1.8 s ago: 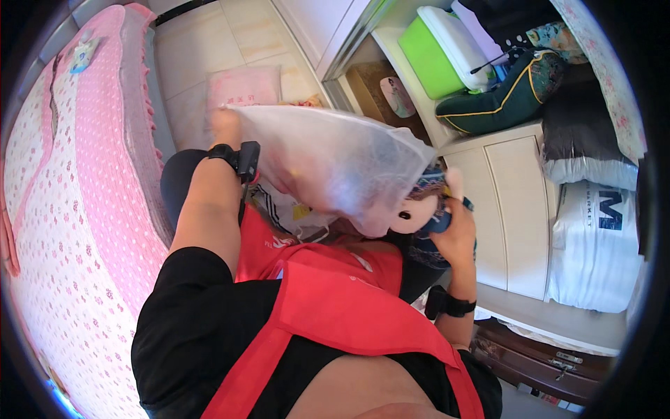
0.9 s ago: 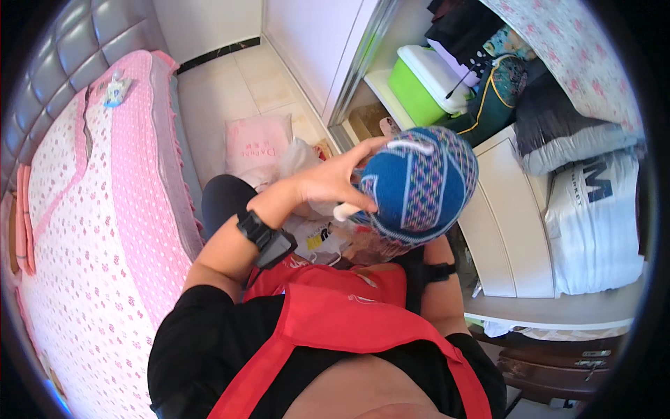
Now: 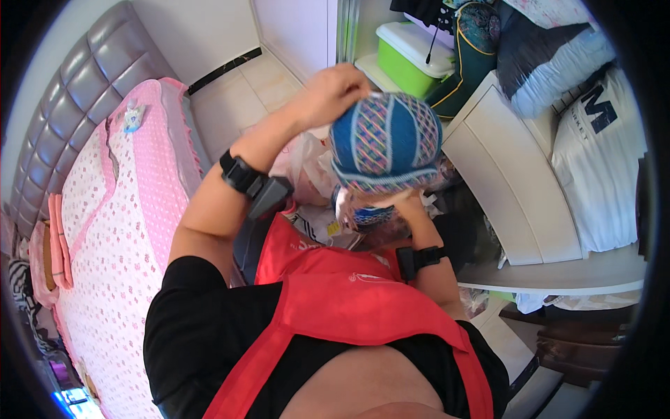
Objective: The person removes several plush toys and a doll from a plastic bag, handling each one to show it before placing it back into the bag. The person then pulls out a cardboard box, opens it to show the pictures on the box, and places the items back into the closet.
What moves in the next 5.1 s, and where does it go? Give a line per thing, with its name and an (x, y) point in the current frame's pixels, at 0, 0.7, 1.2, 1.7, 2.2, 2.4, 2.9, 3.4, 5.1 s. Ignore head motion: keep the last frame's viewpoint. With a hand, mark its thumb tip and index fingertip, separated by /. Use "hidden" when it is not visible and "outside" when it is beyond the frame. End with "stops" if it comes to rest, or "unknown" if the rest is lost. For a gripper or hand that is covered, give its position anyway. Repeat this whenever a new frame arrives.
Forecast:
plush doll in blue dress and hat: (382, 162) (360, 80) (350, 64) (355, 84) (363, 114) (366, 115) (368, 126) (364, 128) (357, 140)
left hand: (365, 89)/(366, 85) outside outside outside (296, 67)/(320, 71) (322, 151)/(334, 144) (344, 174)/(335, 135) (345, 188)/(332, 145) (334, 160)/(329, 127)
right hand: (388, 190)/(391, 167) (413, 115)/(426, 90) (421, 73)/(437, 53) (348, 102)/(362, 62) (377, 96)/(377, 75) (374, 100)/(376, 84) (378, 110)/(377, 94) (362, 135)/(365, 117) (358, 150)/(359, 125)

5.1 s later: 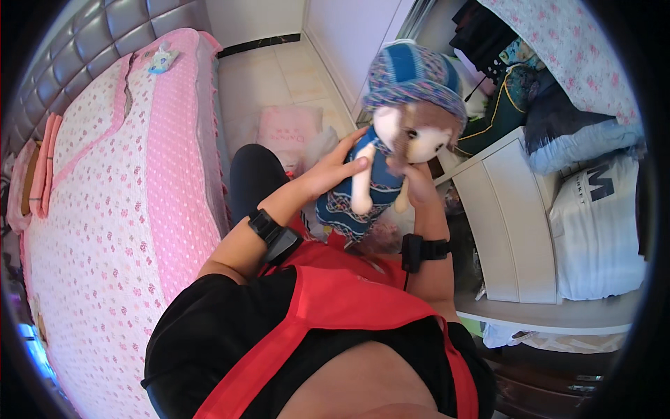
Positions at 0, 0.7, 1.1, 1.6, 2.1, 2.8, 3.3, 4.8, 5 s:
plush doll in blue dress and hat: (389, 149) (353, 109) (350, 94) (403, 128) (401, 130) (391, 141) (379, 127) (346, 109) (329, 103)
left hand: (369, 160)/(366, 129) (351, 99)/(349, 86) (355, 81)/(342, 63) (393, 127)/(393, 105) (383, 134)/(380, 102) (376, 136)/(374, 117) (367, 125)/(358, 101) (341, 101)/(335, 87) (321, 91)/(319, 84)
right hand: (388, 158)/(392, 136) (360, 189)/(360, 177) (365, 188)/(366, 178) (435, 109)/(449, 99) (434, 113)/(442, 99) (415, 127)/(425, 121) (406, 148)/(409, 147) (381, 196)/(377, 189) (379, 203)/(376, 195)

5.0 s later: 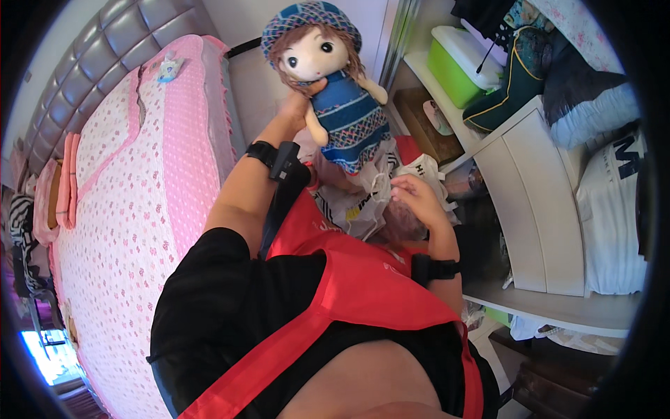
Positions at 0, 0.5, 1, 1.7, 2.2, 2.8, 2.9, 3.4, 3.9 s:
plush doll in blue dress and hat: (333, 89) (299, 77) (293, 86) (318, 144) (313, 137) stops
translucent white bag: (356, 176) (356, 176) (362, 147) (373, 143) (375, 140) (376, 144) (386, 151) (423, 173) (379, 180)
red and yellow plush dragon: hidden hidden hidden hidden hidden (372, 191) (376, 183) (416, 186) (483, 176)
left hand: (326, 78)/(325, 72) (293, 64)/(281, 57) (287, 74)/(282, 71) (328, 153)/(322, 145) (405, 168)/(403, 169) (402, 141)/(400, 143) (380, 131)/(369, 128) (365, 150)/(365, 151) (321, 149)/(319, 150)
right hand: (396, 188)/(393, 180) (388, 197)/(384, 192) (362, 174)/(373, 162) (391, 179)/(385, 172) (382, 166)/(377, 161) (388, 155)/(387, 147) (401, 160)/(400, 151) (455, 188)/(460, 171) (540, 196)/(551, 180)

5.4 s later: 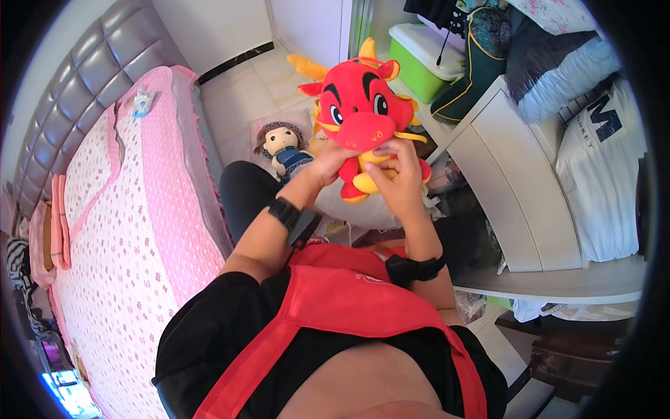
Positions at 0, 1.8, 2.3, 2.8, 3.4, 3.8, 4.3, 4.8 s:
red and yellow plush dragon: (361, 126) (370, 159) (371, 170) (348, 156) (328, 148) (329, 150) (337, 153) (350, 160)
left hand: (365, 142)/(365, 123) (357, 171)/(360, 152) (353, 176)/(359, 160) (342, 167)/(347, 153) (326, 153)/(330, 143) (325, 151)/(333, 146) (329, 147)/(347, 150) (336, 162)/(353, 161)
right hand: (370, 163)/(382, 142) (412, 131)/(414, 122) (424, 130)/(422, 125) (424, 132)/(425, 116) (384, 169)/(382, 155) (361, 186)/(367, 157) (352, 182)/(368, 144) (370, 167)/(382, 151)

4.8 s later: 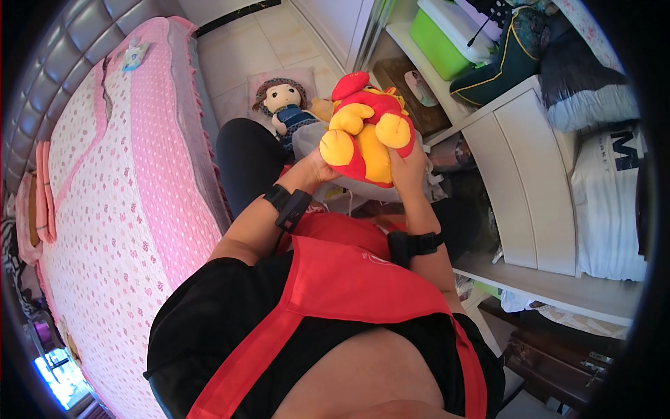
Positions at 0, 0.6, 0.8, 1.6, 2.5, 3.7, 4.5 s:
translucent white bag: (314, 145) (314, 145) (314, 145) (359, 158) (315, 98) (290, 88) (311, 33)
red and yellow plush dragon: (364, 128) (377, 154) (392, 170) (452, 175) (415, 161) (345, 159) (345, 159)
left hand: (346, 127)/(365, 128) (371, 172)/(369, 147) (379, 184)/(376, 149) (323, 157)/(326, 152) (257, 56)/(265, 57) (314, 118)/(316, 97) outside
right hand: (385, 137)/(398, 122) (367, 167)/(391, 143) (386, 173)/(405, 152) (453, 184)/(458, 171) (415, 165)/(436, 155) (335, 134)/(341, 131) (414, 70)/(418, 62)

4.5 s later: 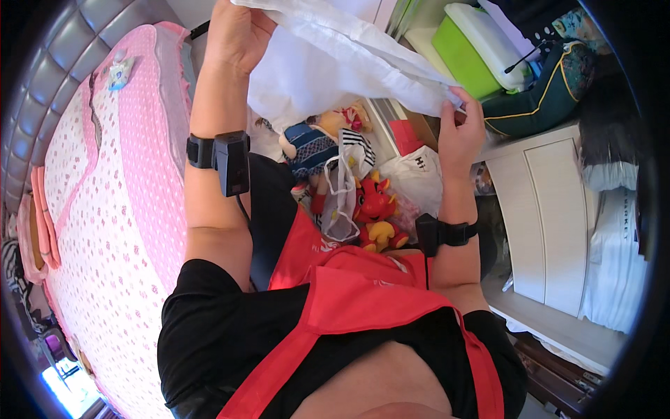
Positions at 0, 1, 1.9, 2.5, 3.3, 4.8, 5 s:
plush doll in blue dress and hat: (306, 141) (306, 141) (300, 145) (371, 155) (332, 127) (399, 194) (428, 188)
translucent white bag: (330, 63) (304, 63) (226, 100) (261, 103) (278, 96) (365, 115) (413, 96)
left hand: outside (227, 43)/(227, 38) (176, 70)/(161, 71) (216, 67)/(215, 57) (310, 59)/(305, 58) (428, 157)/(440, 138) (405, 133)/(399, 119)
right hand: (447, 100)/(451, 91) (375, 82)/(394, 58) (296, 155)/(313, 138) (369, 170)/(374, 149) (336, 125)/(338, 120) (399, 175)/(428, 152) (429, 172)/(444, 147)

